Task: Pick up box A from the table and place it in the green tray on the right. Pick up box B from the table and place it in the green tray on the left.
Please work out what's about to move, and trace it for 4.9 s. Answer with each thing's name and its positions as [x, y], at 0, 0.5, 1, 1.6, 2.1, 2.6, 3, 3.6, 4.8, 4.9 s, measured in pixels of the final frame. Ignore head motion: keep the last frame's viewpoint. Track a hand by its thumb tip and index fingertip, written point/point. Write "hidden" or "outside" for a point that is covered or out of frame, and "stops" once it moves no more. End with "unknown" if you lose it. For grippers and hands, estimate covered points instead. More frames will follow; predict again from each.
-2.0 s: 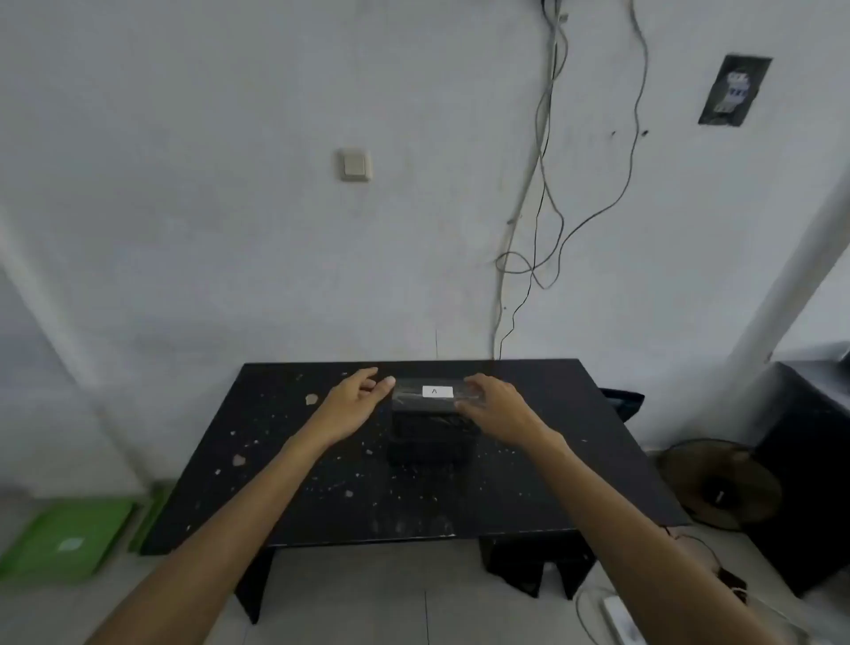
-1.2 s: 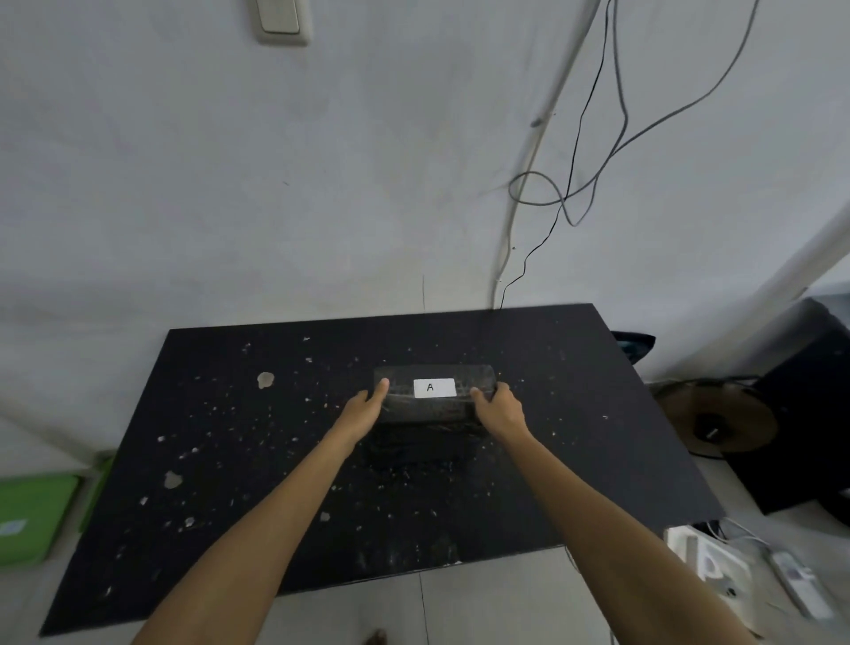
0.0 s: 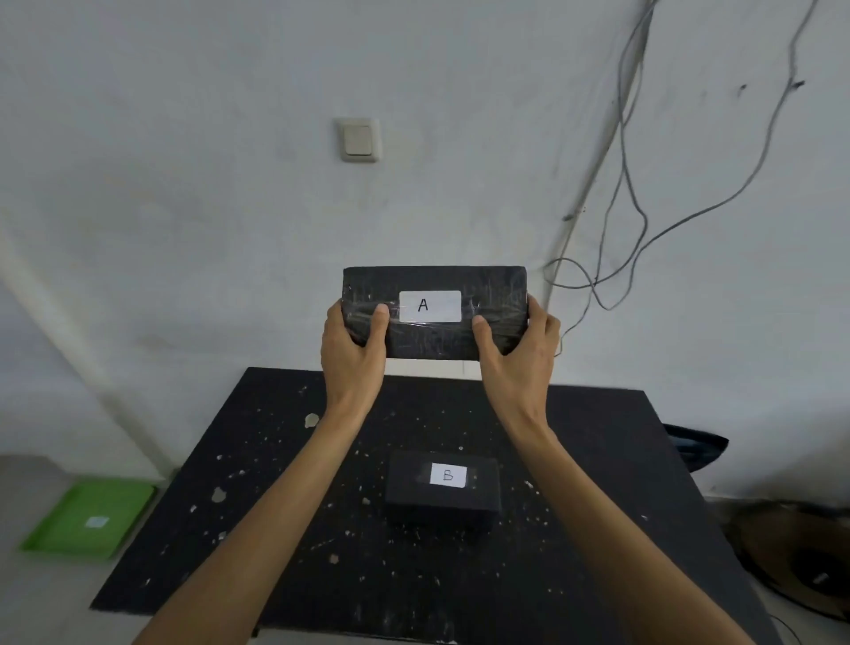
black box labeled A: [433, 313] [305, 370] [78, 435] [11, 496] [101, 450] [197, 486] [223, 491] stops
left hand: [381, 308]/[360, 301] [261, 371]/[224, 361] [20, 452]/[3, 444] outside [73, 460]/[70, 442] [177, 492]/[179, 474] [206, 499]/[207, 481] [189, 464]/[193, 462] [211, 496]/[245, 475] [240, 507]/[273, 481]
right hand: [480, 318]/[526, 296] [349, 364]/[373, 352] [134, 415]/[163, 406] [57, 481]/[83, 482] [119, 450]/[155, 432] [206, 491]/[232, 480] [231, 497]/[253, 484] [215, 461]/[226, 466] [228, 551]/[242, 568] [254, 568]/[264, 582]

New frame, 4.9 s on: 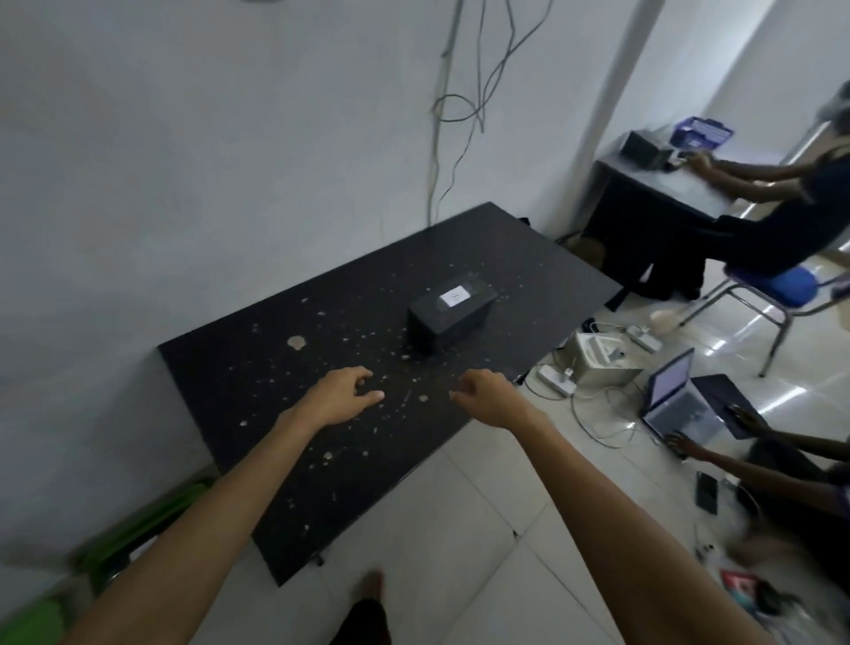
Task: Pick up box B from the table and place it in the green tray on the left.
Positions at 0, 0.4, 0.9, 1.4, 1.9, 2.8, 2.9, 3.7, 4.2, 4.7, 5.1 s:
black box labeled B: [452, 310] [452, 310] [452, 310] [466, 291] [462, 227] [419, 182] [420, 181] [313, 347] [138, 533] outside outside
left hand: [382, 395]/[368, 372] [456, 333]/[423, 293] [464, 324]/[430, 283] [474, 311]/[442, 262] [487, 245]/[450, 191] [446, 154]/[410, 132] [445, 152]/[411, 131] [285, 350]/[259, 374] [60, 601]/[42, 626] outside outside
right hand: [453, 395]/[461, 399] [497, 342]/[500, 346] [498, 302]/[496, 305] [499, 261]/[506, 255] [501, 192]/[492, 195] [474, 145]/[465, 137] [475, 143]/[464, 137] [351, 289]/[343, 276] [148, 482]/[175, 433] outside outside

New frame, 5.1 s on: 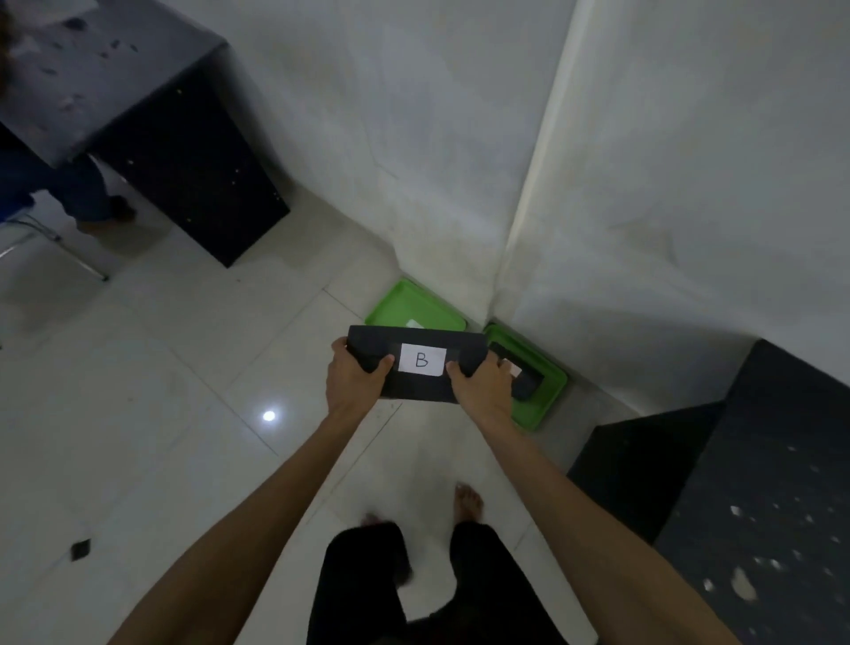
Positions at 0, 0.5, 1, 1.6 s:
black box labeled B: [418, 363] [394, 304] [410, 311] [412, 317]
left hand: [392, 360]/[352, 342] [377, 300]/[359, 276] [397, 306]/[391, 289] [398, 315]/[397, 300]
right hand: [449, 362]/[483, 356] [409, 313]/[447, 309] [419, 320]/[442, 320] [422, 324]/[435, 326]

